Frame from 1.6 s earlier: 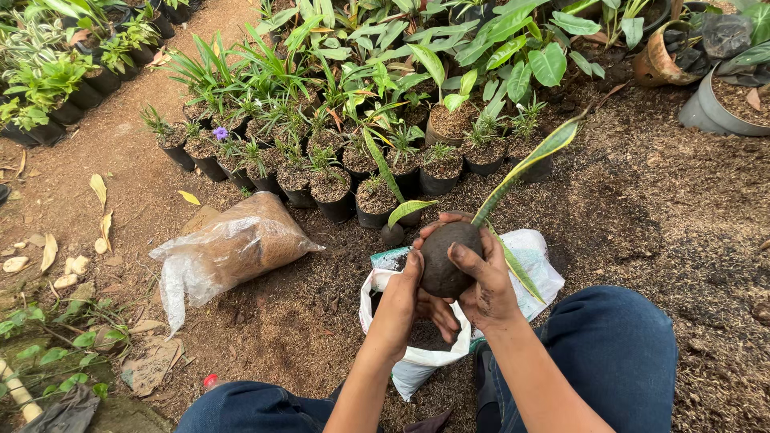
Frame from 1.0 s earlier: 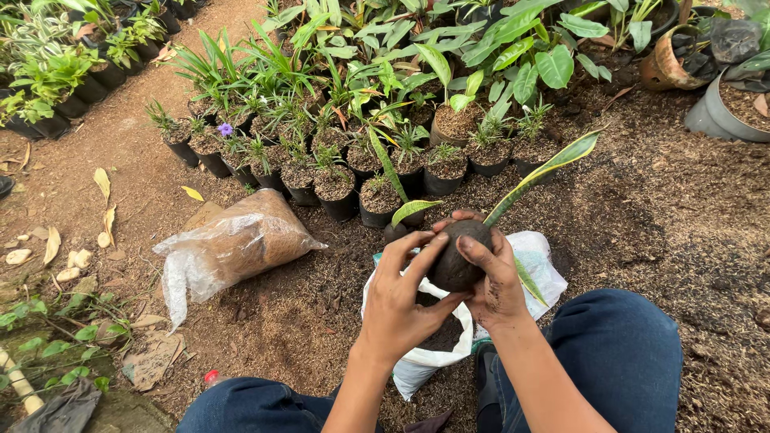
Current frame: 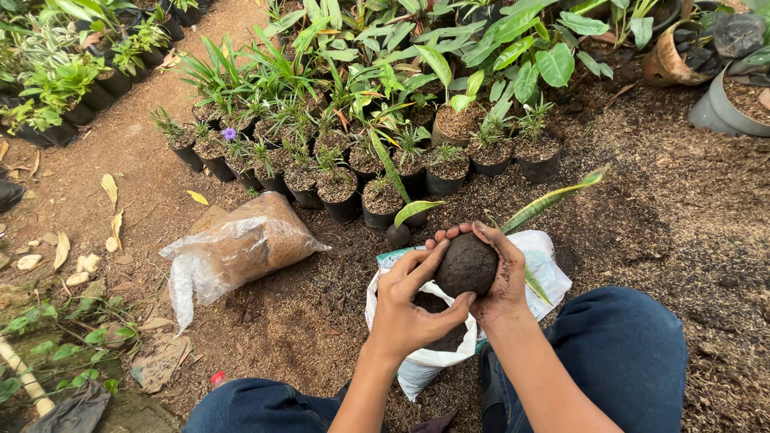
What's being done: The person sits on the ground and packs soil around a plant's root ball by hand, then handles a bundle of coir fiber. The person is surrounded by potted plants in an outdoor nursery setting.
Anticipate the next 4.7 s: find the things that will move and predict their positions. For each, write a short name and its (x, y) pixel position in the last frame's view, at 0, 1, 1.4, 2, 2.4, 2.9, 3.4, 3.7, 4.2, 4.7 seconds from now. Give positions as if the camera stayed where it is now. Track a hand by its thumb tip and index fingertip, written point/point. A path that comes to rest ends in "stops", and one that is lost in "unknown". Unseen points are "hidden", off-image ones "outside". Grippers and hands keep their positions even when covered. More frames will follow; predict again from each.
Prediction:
soil ball with snake plant leaf: (467, 265) (436, 248) (433, 249) (434, 249) (432, 249) (433, 248) (434, 251) (434, 252) (455, 257) (469, 269)
left hand: (469, 299)/(447, 242) (443, 276)/(403, 243) (437, 276)/(404, 239) (440, 274)/(407, 243) (438, 274)/(405, 244) (440, 275)/(407, 243) (440, 276)/(408, 245) (441, 275)/(408, 243) (441, 278)/(427, 249) (454, 294)/(413, 247)
right hand: (481, 224)/(466, 230) (462, 233)/(439, 212) (452, 241)/(441, 216) (454, 241)/(440, 219) (451, 241)/(437, 220) (452, 241)/(437, 218) (452, 241)/(437, 220) (452, 240)/(435, 219) (466, 231)/(449, 223) (484, 240)/(462, 238)

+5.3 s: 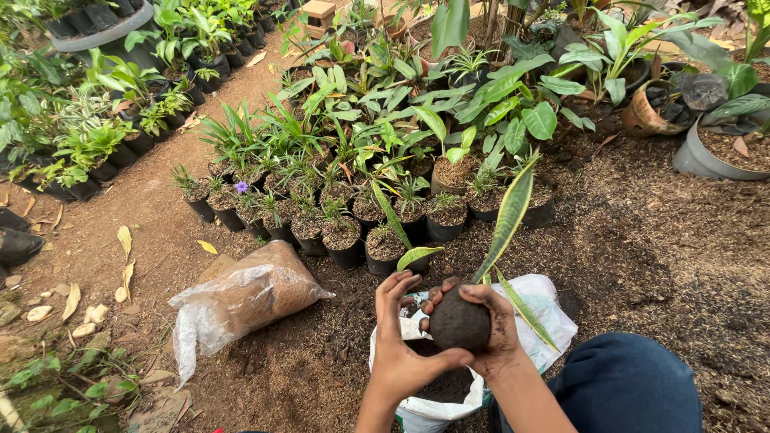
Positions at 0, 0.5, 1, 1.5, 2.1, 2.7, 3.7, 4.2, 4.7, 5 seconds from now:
soil ball with snake plant leaf: (461, 321) (459, 312) (442, 320) (439, 317) (434, 317) (418, 318) (406, 328) stops
left hand: (469, 357)/(413, 277) (463, 340)/(418, 287) (460, 338)/(422, 285) (459, 336)/(418, 283) (464, 328)/(412, 279) (425, 321)/(391, 272) (378, 318)/(400, 291) stops
right hand: (466, 289)/(448, 287) (465, 285)/(450, 283) (445, 294)/(434, 291) (441, 293)/(429, 292) (434, 295)/(426, 295) (438, 299)/(412, 295) (378, 367)/(408, 294) (381, 373)/(410, 293) (379, 367)/(410, 305) (377, 369)/(411, 303)

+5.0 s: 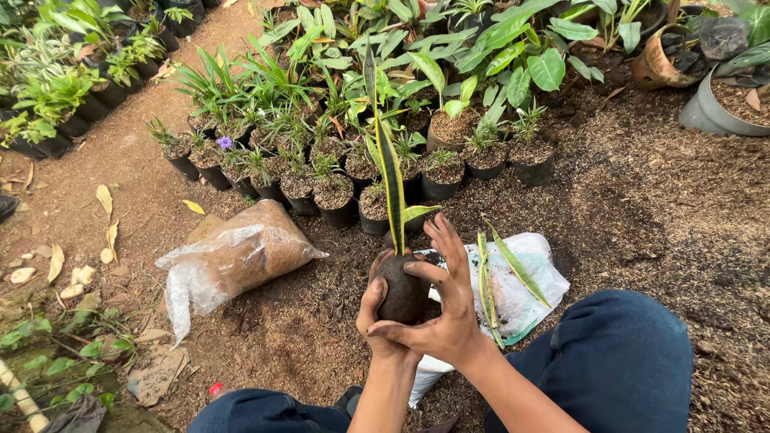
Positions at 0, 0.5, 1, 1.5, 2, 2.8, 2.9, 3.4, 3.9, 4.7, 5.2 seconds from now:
soil ball with snake plant leaf: (402, 286) (403, 287) (401, 286) (397, 288) (408, 293) (405, 289) (405, 292) (412, 293) (399, 289) (451, 263) (440, 273)
left hand: (377, 283)/(390, 253) (380, 283)/(393, 253) (375, 284)/(391, 251) (367, 283)/(385, 252) (377, 287)/(404, 255) (394, 298)/(390, 259) (408, 299)/(400, 263) (387, 295)/(398, 266) (370, 294)/(382, 266) (463, 305)/(448, 241) (451, 265)/(390, 222)
right hand: (373, 332)/(409, 265) (373, 334)/(412, 267) (377, 338)/(414, 272) (387, 331)/(414, 253) (398, 317)/(423, 238) (397, 311)/(419, 261) (398, 321)/(423, 261) (396, 323)/(420, 265) (390, 324)/(409, 263) (487, 223)/(445, 222) (469, 240)/(437, 243)

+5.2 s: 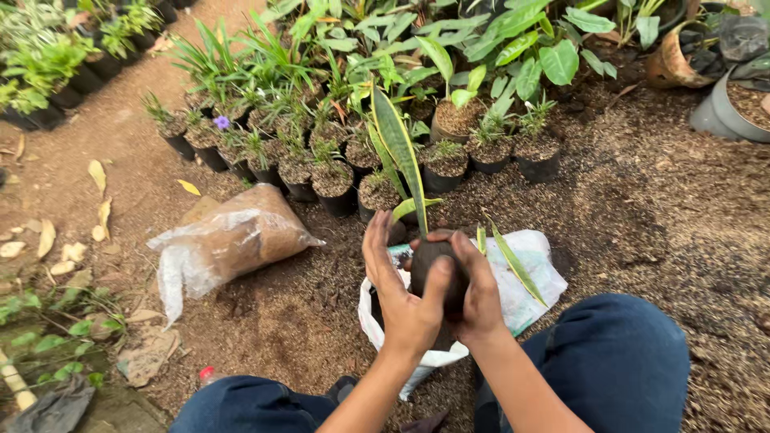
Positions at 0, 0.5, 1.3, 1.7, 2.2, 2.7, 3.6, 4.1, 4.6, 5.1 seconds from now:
soil ball with snake plant leaf: (436, 269) (418, 286) (424, 275) (415, 295) (409, 294) (412, 294) (416, 300) (404, 303) (416, 293) (419, 304)
left hand: (446, 261)/(385, 215) (420, 255)/(430, 245) (389, 254)/(411, 245) (410, 270)/(413, 261) (416, 271)/(419, 262) (419, 276)/(420, 262) (425, 278)/(424, 267) (419, 277)/(420, 271) (385, 270)/(413, 251) (428, 283)/(425, 269)
right hand: (466, 236)/(433, 238) (429, 274)/(440, 222) (466, 235)/(440, 204) (460, 254)/(439, 213) (434, 279)/(426, 220) (432, 297)/(436, 230) (436, 305)/(443, 237) (418, 303)/(416, 235) (430, 280)/(437, 226) (454, 281)/(450, 221)

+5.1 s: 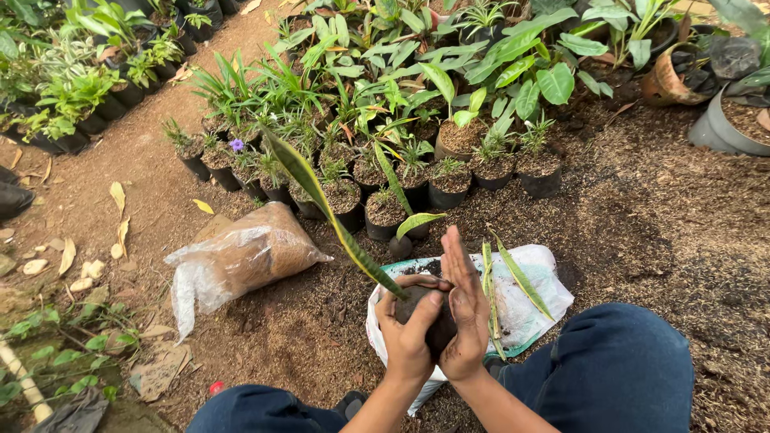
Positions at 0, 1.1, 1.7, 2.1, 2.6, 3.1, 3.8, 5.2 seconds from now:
soil ball with snake plant leaf: (427, 315) (429, 313) (432, 313) (436, 309) (426, 307) (438, 297) (396, 281) (402, 298)
left hand: (436, 295)/(433, 282) (438, 291)/(435, 277) (404, 277)/(411, 272) (413, 278)/(423, 269) (395, 276)/(407, 276) (411, 276)/(433, 266) (341, 256)/(388, 245) (388, 276)/(409, 267)
right hand: (461, 292)/(457, 235) (475, 265)/(429, 242) (442, 293)/(421, 289) (472, 278)/(435, 277) (476, 305)/(453, 250) (471, 270)/(450, 234) (428, 274)/(406, 249) (418, 278)/(399, 271)

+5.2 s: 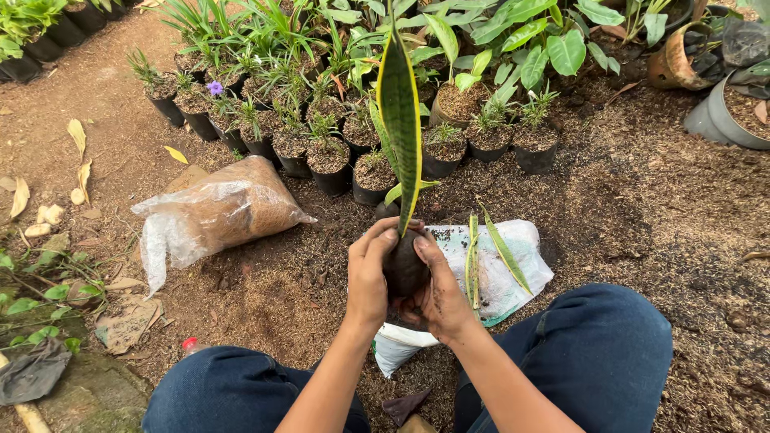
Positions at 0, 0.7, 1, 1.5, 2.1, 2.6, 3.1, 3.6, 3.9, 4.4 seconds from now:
soil ball with snake plant leaf: (404, 260) (402, 259) (406, 258) (407, 262) (407, 264) (404, 256) (403, 248) (395, 236) (410, 234) (409, 239)
left hand: (391, 236)/(413, 228) (389, 246)/(413, 224) (403, 249)/(411, 216) (407, 258)/(415, 226) (411, 255)/(410, 229) (407, 235)/(409, 221) (391, 231)/(397, 207) (366, 228)/(346, 190) (389, 233)/(393, 212) (382, 238)/(389, 216)
right hand: (424, 240)/(401, 232) (423, 244)/(399, 238) (424, 244)/(404, 235) (436, 239)/(400, 240) (441, 231)/(406, 227) (438, 232)/(400, 236) (436, 243)/(408, 225) (393, 264)/(411, 215) (395, 261)/(434, 215) (388, 267)/(434, 220)

